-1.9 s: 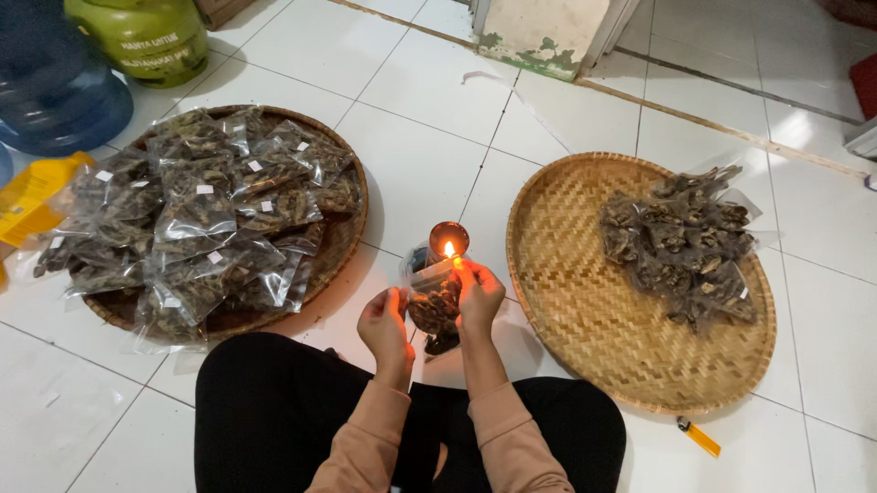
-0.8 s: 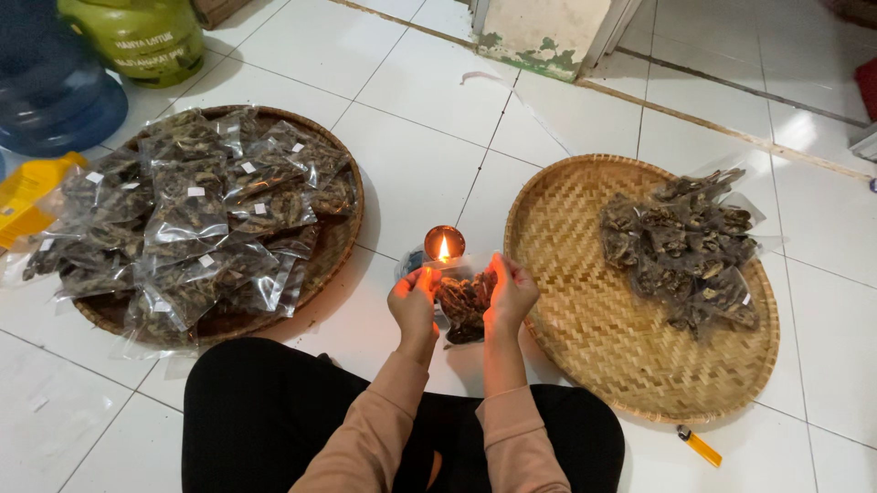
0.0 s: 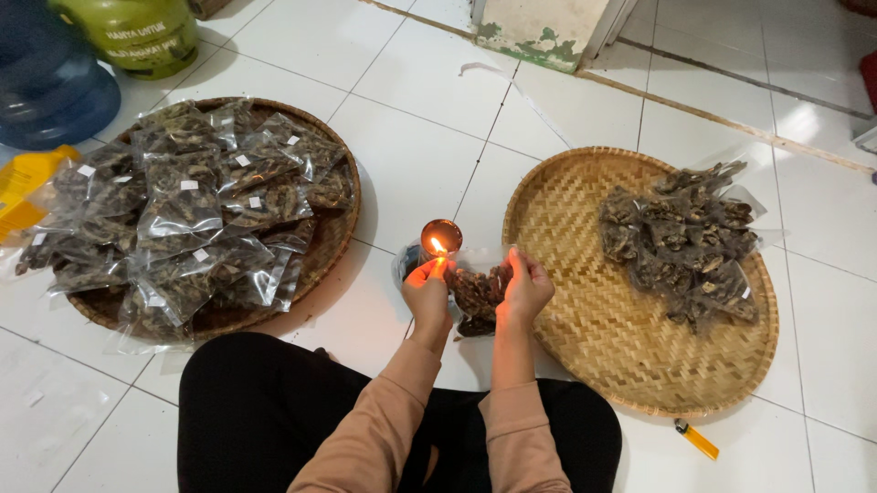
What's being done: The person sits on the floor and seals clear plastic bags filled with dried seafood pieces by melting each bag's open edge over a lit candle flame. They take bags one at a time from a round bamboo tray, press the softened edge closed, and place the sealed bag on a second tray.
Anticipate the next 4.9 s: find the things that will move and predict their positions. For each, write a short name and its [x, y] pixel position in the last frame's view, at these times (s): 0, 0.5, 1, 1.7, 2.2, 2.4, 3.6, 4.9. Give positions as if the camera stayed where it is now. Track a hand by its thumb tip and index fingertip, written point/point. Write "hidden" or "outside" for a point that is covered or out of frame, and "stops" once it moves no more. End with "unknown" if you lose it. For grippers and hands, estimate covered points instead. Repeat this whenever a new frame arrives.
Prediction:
clear plastic bag of dried seafood: [477, 288] [459, 290] [431, 295] [412, 336] [415, 369] [419, 384] [353, 420] hidden
left hand: [442, 252]/[449, 252] [422, 259]/[421, 256] [389, 272]/[390, 271] [346, 341]/[346, 325] [369, 366]/[381, 348] [377, 387]/[356, 342] [344, 437]/[317, 374] unknown
right hand: [517, 244]/[514, 251] [493, 244]/[492, 247] [462, 249]/[460, 249] [462, 292]/[463, 288] [469, 326]/[469, 322] [468, 341]/[468, 334] [384, 383]/[386, 381] [652, 232]/[662, 228]

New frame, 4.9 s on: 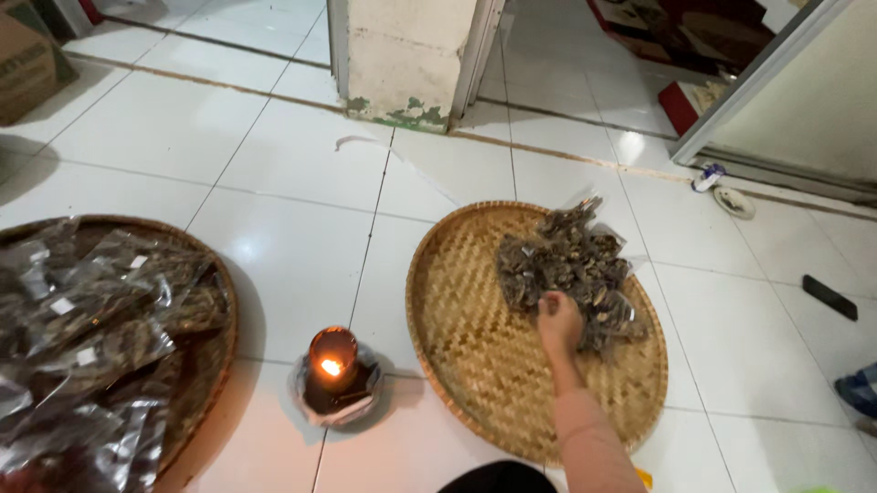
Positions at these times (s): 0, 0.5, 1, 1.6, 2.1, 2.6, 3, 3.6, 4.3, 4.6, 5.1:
clear plastic bag of dried seafood: hidden [553, 239] [548, 255] outside outside outside outside outside outside outside outside
right hand: [542, 290]/[549, 283] [541, 238]/[539, 231] [568, 233]/[562, 223] [581, 475]/[558, 446] outside outside/[478, 488] outside/[469, 486] outside/[432, 478] outside outside outside

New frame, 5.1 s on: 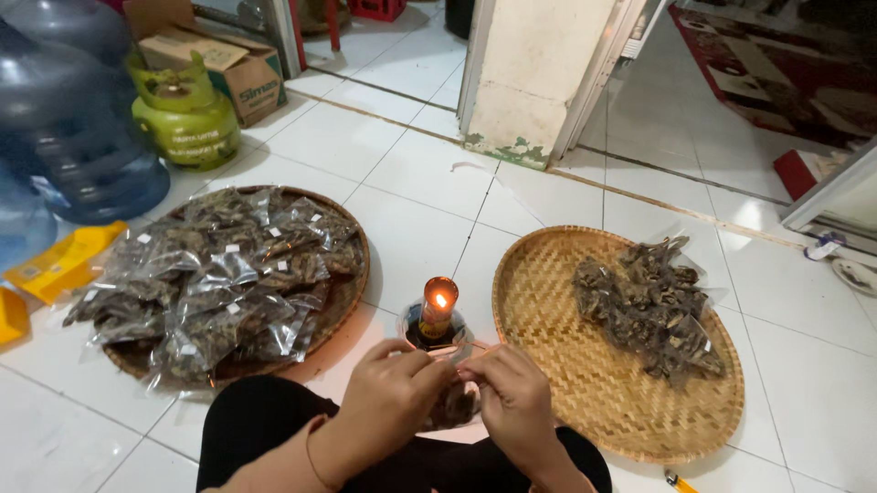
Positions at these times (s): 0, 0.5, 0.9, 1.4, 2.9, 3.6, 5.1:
clear plastic bag of dried seafood: [451, 397] [448, 388] [445, 395] [445, 438] [431, 358] [433, 362] [428, 352]
left hand: [443, 381]/[449, 366] [407, 366]/[408, 356] [433, 383]/[437, 368] [429, 426]/[431, 417] [425, 348]/[426, 341] [427, 325]/[426, 326] [412, 317]/[413, 322]
right hand: [476, 373]/[463, 364] [498, 359]/[482, 353] [474, 368]/[472, 372] [463, 419]/[453, 405] [481, 329]/[469, 321] [440, 330]/[438, 328] [444, 317]/[442, 317]

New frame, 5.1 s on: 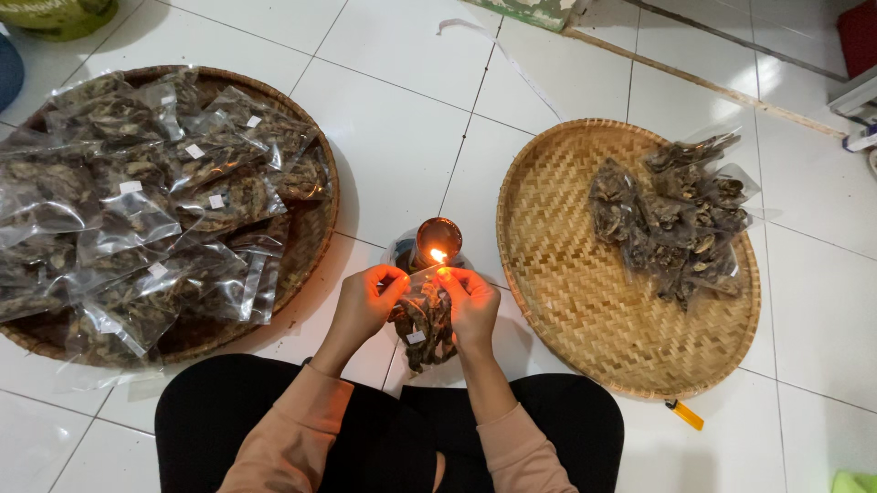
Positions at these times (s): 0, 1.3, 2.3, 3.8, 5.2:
clear plastic bag of dried seafood: [426, 322] [428, 319] [437, 313] [431, 316] [446, 307]
right hand: [444, 274]/[441, 273] [447, 271]/[442, 271] [462, 266]/[459, 263] [456, 268]/[452, 267] [477, 261]/[476, 259]

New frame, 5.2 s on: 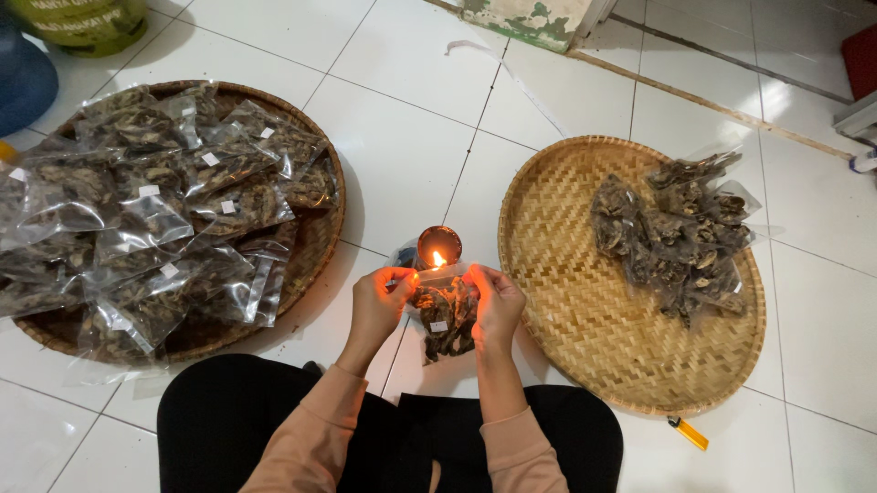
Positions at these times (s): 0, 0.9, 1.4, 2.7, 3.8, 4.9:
clear plastic bag of dried seafood: [445, 314] [436, 319] [443, 316] [460, 316] [476, 313] [485, 311]
left hand: [414, 276]/[413, 275] [400, 285]/[400, 285] [407, 283]/[408, 282] [424, 279]/[425, 278] [436, 274]/[440, 275] [443, 276]/[448, 273]
right hand: [477, 270]/[476, 268] [464, 273]/[461, 272] [471, 271]/[470, 269] [492, 267]/[490, 267] [510, 267]/[509, 268] [521, 267]/[519, 269]

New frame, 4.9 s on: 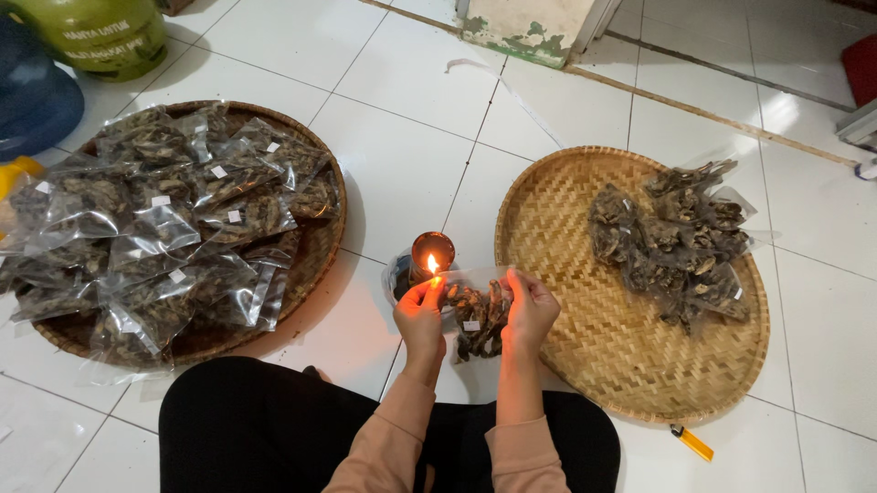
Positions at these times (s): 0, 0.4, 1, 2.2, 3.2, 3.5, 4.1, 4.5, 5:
clear plastic bag of dried seafood: [478, 314] [470, 315] [450, 315] [441, 326] [447, 322] [452, 322] [463, 317] [468, 318] [457, 317]
left hand: [437, 279]/[441, 277] [429, 277]/[432, 277] [407, 280]/[409, 278] [391, 287]/[393, 287] [404, 285]/[404, 283] [406, 282]/[408, 281] [421, 277]/[424, 276] [424, 277]/[428, 276] [410, 283]/[412, 281]
right hand: [513, 271]/[512, 273] [505, 269]/[503, 271] [483, 266]/[483, 267] [468, 273]/[466, 274] [479, 270]/[477, 273] [483, 268]/[481, 271] [497, 266]/[495, 269] [501, 266]/[499, 269] [487, 264]/[486, 266]

